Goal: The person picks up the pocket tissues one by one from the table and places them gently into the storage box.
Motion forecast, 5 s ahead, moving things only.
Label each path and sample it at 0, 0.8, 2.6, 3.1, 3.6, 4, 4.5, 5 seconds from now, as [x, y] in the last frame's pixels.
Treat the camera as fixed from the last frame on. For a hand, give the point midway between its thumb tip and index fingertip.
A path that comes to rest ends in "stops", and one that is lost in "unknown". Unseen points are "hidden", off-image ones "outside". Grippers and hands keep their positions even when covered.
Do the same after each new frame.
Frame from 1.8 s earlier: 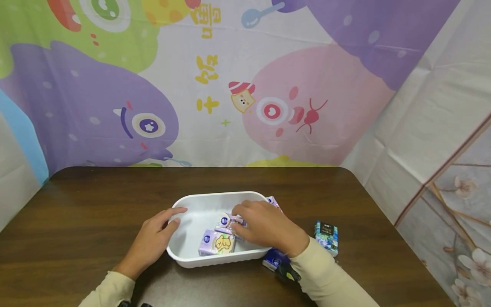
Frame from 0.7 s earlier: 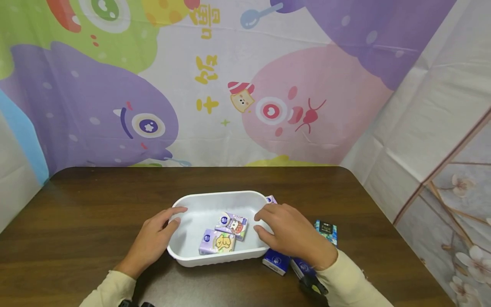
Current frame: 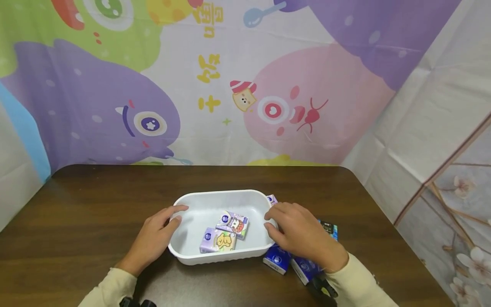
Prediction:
lilac tissue pack with orange cartoon: [272, 200] [272, 200] [272, 200] [276, 203] [276, 203] [278, 205] stops
right hand: [262, 219] [271, 214] [270, 215] [272, 214] [271, 215] [273, 216] [275, 216] [276, 213]

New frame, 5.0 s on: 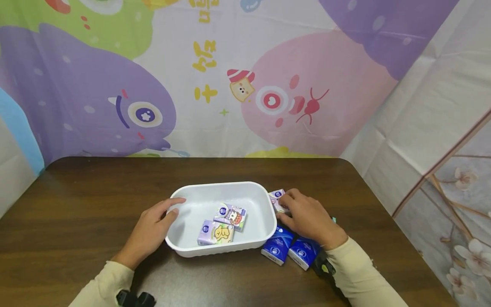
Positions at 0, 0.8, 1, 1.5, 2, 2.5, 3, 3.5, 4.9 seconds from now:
right hand: [275, 206] [281, 206] [281, 206] [282, 206] [280, 204] [282, 201] [284, 198] [284, 196] [279, 193]

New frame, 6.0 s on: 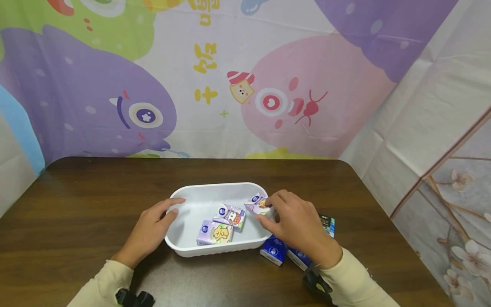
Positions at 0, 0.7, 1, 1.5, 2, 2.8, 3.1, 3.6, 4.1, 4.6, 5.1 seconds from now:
lilac tissue pack with orange cartoon: [259, 205] [256, 211] [254, 210] [253, 210] [252, 219] stops
right hand: [259, 210] [253, 216] [252, 215] [251, 214] [255, 212] [272, 201] [276, 200] [280, 201] [276, 204] [273, 213] [273, 221]

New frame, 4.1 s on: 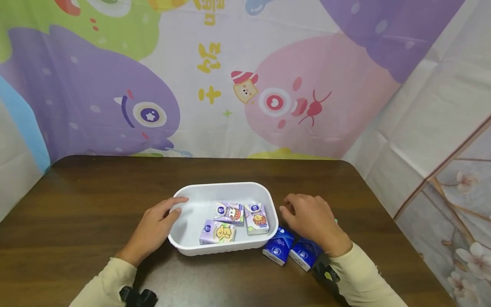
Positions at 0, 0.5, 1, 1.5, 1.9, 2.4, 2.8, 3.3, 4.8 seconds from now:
dark blue tissue pack: [278, 246] [278, 246] [278, 246] [278, 246] [278, 245] [279, 245] [280, 242] [284, 234] [298, 213]
right hand: [279, 204] [275, 213] [276, 221] [272, 235] [270, 239] [271, 243] [272, 239] [274, 227] [287, 206]

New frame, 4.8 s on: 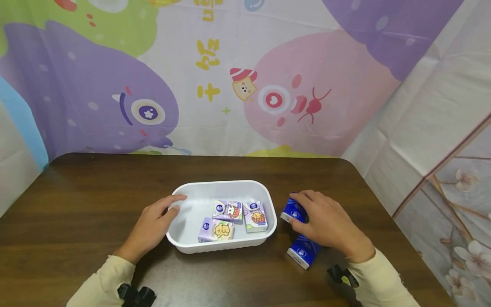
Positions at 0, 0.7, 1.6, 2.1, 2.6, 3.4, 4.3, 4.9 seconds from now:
dark blue tissue pack: [295, 211] [281, 202] [263, 204] [250, 207] [240, 208] [228, 213] [219, 217] [219, 218]
right hand: [285, 205] [273, 198] [254, 202] [242, 205] [232, 207] [221, 211] [212, 214] [212, 214]

